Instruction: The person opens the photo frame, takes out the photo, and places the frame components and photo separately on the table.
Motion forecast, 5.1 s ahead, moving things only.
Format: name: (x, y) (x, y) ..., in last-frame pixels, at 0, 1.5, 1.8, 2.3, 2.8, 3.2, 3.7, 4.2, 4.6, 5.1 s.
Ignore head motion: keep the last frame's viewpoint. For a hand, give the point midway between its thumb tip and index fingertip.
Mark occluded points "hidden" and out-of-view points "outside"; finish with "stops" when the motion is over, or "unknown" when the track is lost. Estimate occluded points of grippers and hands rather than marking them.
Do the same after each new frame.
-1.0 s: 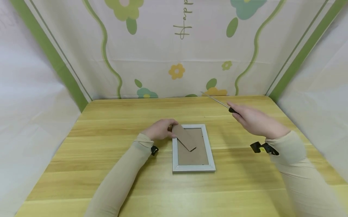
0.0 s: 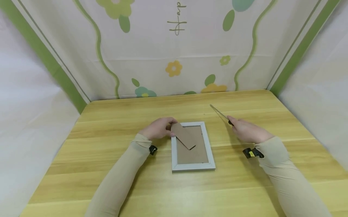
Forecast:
pale blue-gray photo frame: (192, 145) (192, 145) (192, 145) (192, 146) (188, 138) (191, 132) (189, 135) (193, 144) stops
brown backing board with stand: (191, 144) (191, 144) (191, 144) (191, 144) (188, 136) (190, 131) (188, 134) (193, 142) stops
left hand: (176, 129) (177, 129) (177, 130) (176, 130) (168, 136) (170, 134) (170, 147) (177, 158) (174, 157) (175, 155)
right hand: (230, 122) (218, 140) (211, 156) (212, 167) (215, 148) (215, 129) (209, 122) (204, 127) (215, 122) (238, 122)

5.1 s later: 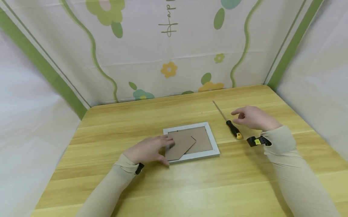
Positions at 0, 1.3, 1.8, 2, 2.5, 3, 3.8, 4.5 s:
black and yellow screwdriver: (226, 121) (223, 120) (242, 129) (229, 143) (207, 145) (203, 144) (196, 143) (180, 143)
left hand: (172, 154) (175, 142) (178, 138) stops
right hand: (233, 119) (234, 125) (250, 134) (242, 145) (219, 148) (213, 146) (207, 144) (193, 143)

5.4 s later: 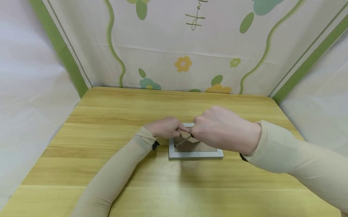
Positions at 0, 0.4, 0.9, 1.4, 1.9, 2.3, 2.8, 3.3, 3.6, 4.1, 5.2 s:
black and yellow screwdriver: (190, 137) (190, 137) (204, 143) (205, 144) (200, 140) (191, 135) (184, 131) (179, 130) (177, 133) (175, 133) (207, 148)
left hand: (186, 135) (181, 134) (178, 133) (180, 137) (178, 138) (178, 137) (178, 136) (174, 139) (174, 136) (175, 135) (178, 138)
right hand: (209, 130) (208, 136) (217, 146) (214, 147) (213, 140) (205, 134) (196, 122) (187, 115) (181, 118) (181, 117) (215, 149)

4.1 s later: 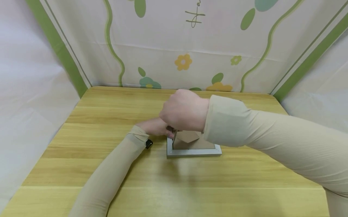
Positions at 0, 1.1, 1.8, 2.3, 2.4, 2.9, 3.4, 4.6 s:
black and yellow screwdriver: (175, 134) (208, 148) (213, 146) (214, 143) (214, 142) (203, 140) (181, 141) (178, 136)
pale blue-gray photo frame: (193, 139) (194, 139) (194, 139) (194, 139) (194, 139) (194, 139) (188, 149) (195, 141)
brown backing board with stand: (192, 139) (193, 138) (194, 137) (194, 137) (194, 137) (194, 137) (183, 145) (194, 142)
right hand: (181, 117) (216, 150) (219, 147) (221, 145) (221, 144) (215, 141) (200, 134) (176, 115)

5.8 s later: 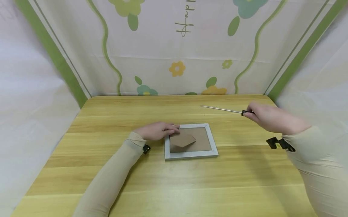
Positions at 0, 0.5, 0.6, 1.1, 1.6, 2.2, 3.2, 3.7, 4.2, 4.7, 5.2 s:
black and yellow screwdriver: (239, 112) (242, 116) (240, 118) (238, 120) (242, 121) (243, 121) (246, 122) stops
pale blue-gray photo frame: (190, 141) (190, 141) (190, 141) (190, 141) (190, 141) (190, 141) (192, 142) (189, 138) (188, 131) (188, 124) (191, 118)
brown backing board with stand: (190, 140) (191, 140) (191, 140) (191, 140) (191, 140) (191, 140) (192, 140) (189, 137) (188, 131) (188, 125) hidden
left hand: (177, 134) (179, 138) (179, 138) (178, 139) (177, 139) (177, 139) (166, 138) (172, 136) (170, 125) (170, 121) (166, 117)
right hand: (248, 116) (250, 121) (248, 122) (245, 125) (245, 131) (247, 129) (214, 141) (208, 140) (207, 130) (209, 126) (209, 121)

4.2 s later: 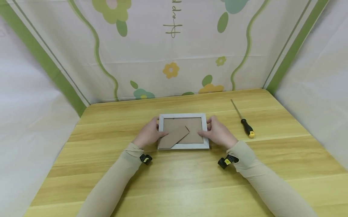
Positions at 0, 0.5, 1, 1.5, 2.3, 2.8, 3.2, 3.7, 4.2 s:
pale blue-gray photo frame: (184, 131) (182, 124) (185, 118) (184, 115) (184, 122) (184, 128) (181, 126) (180, 129) (178, 129)
white photo with plant illustration: hidden hidden (182, 116) (182, 114) (183, 121) (183, 127) (180, 126) (179, 128) (178, 134)
left hand: (165, 126) (164, 122) (159, 118) (155, 115) (163, 117) (166, 127) (162, 122) (165, 127) (163, 126)
right hand: (203, 128) (204, 124) (203, 119) (206, 111) (205, 116) (203, 121) (201, 121) stops

